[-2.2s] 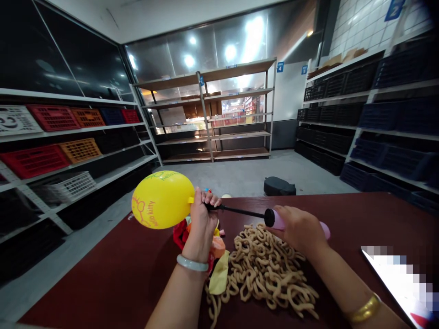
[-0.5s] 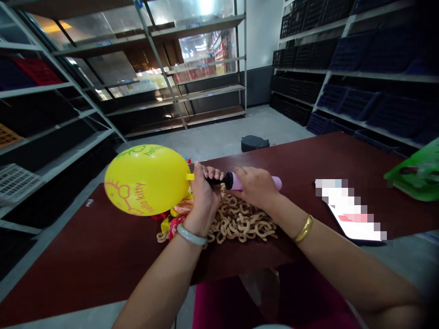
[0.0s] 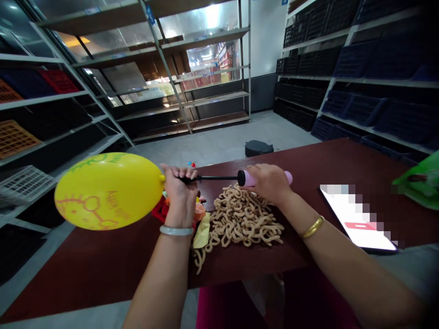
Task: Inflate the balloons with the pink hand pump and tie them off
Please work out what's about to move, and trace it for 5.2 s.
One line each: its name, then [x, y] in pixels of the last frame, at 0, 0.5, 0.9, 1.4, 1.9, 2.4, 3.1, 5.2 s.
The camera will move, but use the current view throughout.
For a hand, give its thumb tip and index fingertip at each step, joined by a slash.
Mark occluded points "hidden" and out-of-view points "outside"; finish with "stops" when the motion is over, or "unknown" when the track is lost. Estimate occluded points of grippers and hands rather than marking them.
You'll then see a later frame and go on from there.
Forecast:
yellow Hello Kitty balloon: [108, 191] [149, 189] [149, 186] [110, 180] [157, 183] [101, 172] [158, 173] [208, 127]
pink hand pump: [248, 178] [246, 179] [243, 185] [250, 176] [248, 185] [245, 178] [244, 187] [259, 191]
left hand: [163, 162]/[178, 176] [210, 164]/[221, 162] [205, 167]/[216, 171] [161, 158]/[168, 173] [207, 165]/[214, 179] [173, 154]/[177, 170] [209, 164]/[215, 177] [214, 168]/[216, 176]
right hand: [243, 184]/[247, 170] [242, 184]/[244, 168] [237, 192]/[234, 172] [245, 183]/[246, 164] [238, 192]/[237, 173] [243, 185]/[244, 167] [235, 193]/[233, 172] unknown

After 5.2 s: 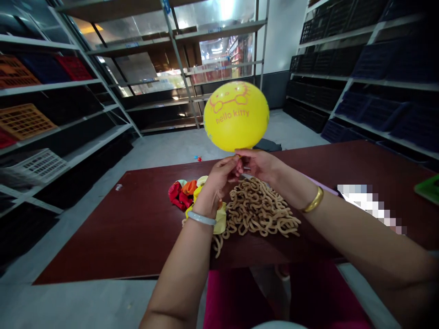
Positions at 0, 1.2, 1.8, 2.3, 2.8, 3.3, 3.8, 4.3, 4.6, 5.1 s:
yellow Hello Kitty balloon: [236, 116] [202, 143] [213, 137] [234, 142] [226, 146] [251, 140] [224, 114] [239, 124] [247, 130] [237, 150]
tan hair tie: hidden [244, 160] [233, 163] [235, 164] [234, 161] [231, 160] [234, 166] [236, 171] [240, 165] [247, 167]
left hand: [238, 157]/[239, 166] [220, 156]/[220, 156] [232, 159]/[233, 166] [235, 160]/[234, 163] [232, 161]/[230, 165] [237, 160]/[234, 164] [243, 163]/[241, 164] unknown

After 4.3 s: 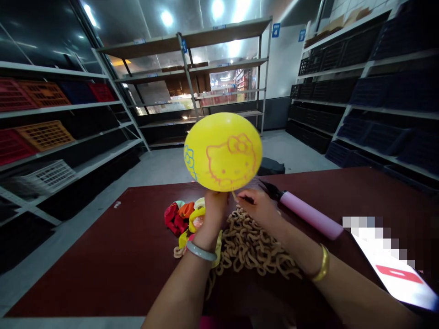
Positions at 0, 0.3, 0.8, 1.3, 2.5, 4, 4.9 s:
yellow Hello Kitty balloon: [238, 152] [247, 157] [237, 176] [236, 162] [248, 164] [241, 161] [238, 159]
tan hair tie: [235, 197] [238, 191] [245, 194] [249, 191] [246, 194] [253, 193] [246, 191]
right hand: [237, 198]/[236, 200] [243, 196]/[238, 196] [245, 193]/[246, 191] [249, 189]/[251, 193] [251, 192]/[249, 196] [257, 185]/[256, 190] [245, 184]/[244, 191]

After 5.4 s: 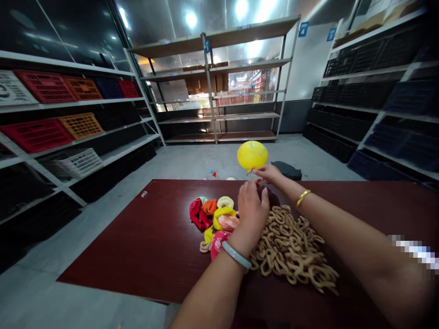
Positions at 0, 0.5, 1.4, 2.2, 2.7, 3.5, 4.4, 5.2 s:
yellow Hello Kitty balloon: [252, 155] hidden hidden [259, 172] stops
pink hand pump: [337, 219] [337, 219] [337, 219] [331, 216] [295, 197] [290, 212] [291, 211] [294, 212]
yellow balloon with brown patch and heart: [223, 214] [220, 208] [270, 181] [269, 195] [230, 185] [242, 188] [242, 186] [242, 190]
left hand: [264, 190]/[261, 181] [273, 197]/[279, 189] [280, 193]/[276, 192] [267, 186]/[275, 194] [237, 179]/[242, 177] [253, 183]/[257, 183] [262, 186]/[255, 172] [254, 182]/[263, 188]
right hand: [255, 166]/[255, 169] [251, 196]/[247, 183] [276, 172]/[277, 173] [298, 185]/[300, 187] [289, 202]/[287, 183] [282, 214]/[278, 193] stops

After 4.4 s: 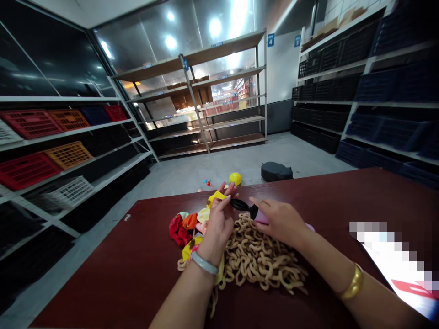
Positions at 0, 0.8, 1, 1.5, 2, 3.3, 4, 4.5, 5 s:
pink hand pump: [265, 216] [263, 217] [264, 218] [259, 223] [249, 224] [264, 220] [265, 221] [270, 220] [261, 222]
yellow balloon with brown patch and heart: [217, 197] [216, 201] [219, 206] [213, 210] [186, 208] [172, 201] [185, 201] [173, 200] [198, 197]
left hand: [231, 196]/[225, 183] [222, 193]/[232, 198] [232, 196]/[239, 199] [219, 194]/[229, 210] [191, 188]/[200, 202] [193, 187]/[196, 196] [208, 189]/[210, 197] [205, 188]/[201, 183] [226, 193]/[227, 190]
right hand: [257, 221]/[251, 198] [257, 223]/[250, 200] [258, 224]/[249, 201] [254, 229]/[244, 206] [254, 228]/[242, 205] [272, 224]/[255, 202] [272, 227]/[254, 203] [280, 227]/[260, 203] [260, 226]/[247, 203]

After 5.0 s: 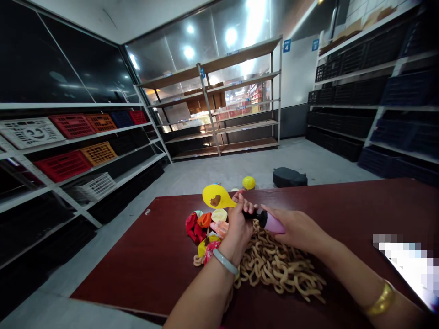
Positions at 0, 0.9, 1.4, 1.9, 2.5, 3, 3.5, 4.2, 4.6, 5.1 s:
pink hand pump: [276, 224] [268, 220] [273, 214] [271, 219] [278, 212] [270, 218] [282, 210] [274, 216] [277, 210] [273, 216]
yellow balloon with brown patch and heart: [215, 196] [211, 194] [177, 192] [210, 199] [182, 197] [209, 198] [183, 197] [202, 195] [178, 199] [208, 195]
left hand: [242, 194]/[243, 191] [225, 197]/[236, 208] [196, 185]/[202, 199] [233, 194]/[241, 209] [206, 188]/[210, 203] [232, 194]/[237, 208] [207, 187]/[211, 202] [225, 190]/[230, 206] [204, 187]/[210, 201] [236, 193]/[241, 208]
right hand: [275, 229]/[262, 205] [265, 226]/[266, 216] [276, 220]/[277, 207] [270, 225]/[270, 213] [278, 219]/[280, 204] [270, 225]/[270, 210] [282, 216]/[285, 199] [273, 222]/[276, 209] [278, 216]/[282, 200] [270, 221]/[273, 208]

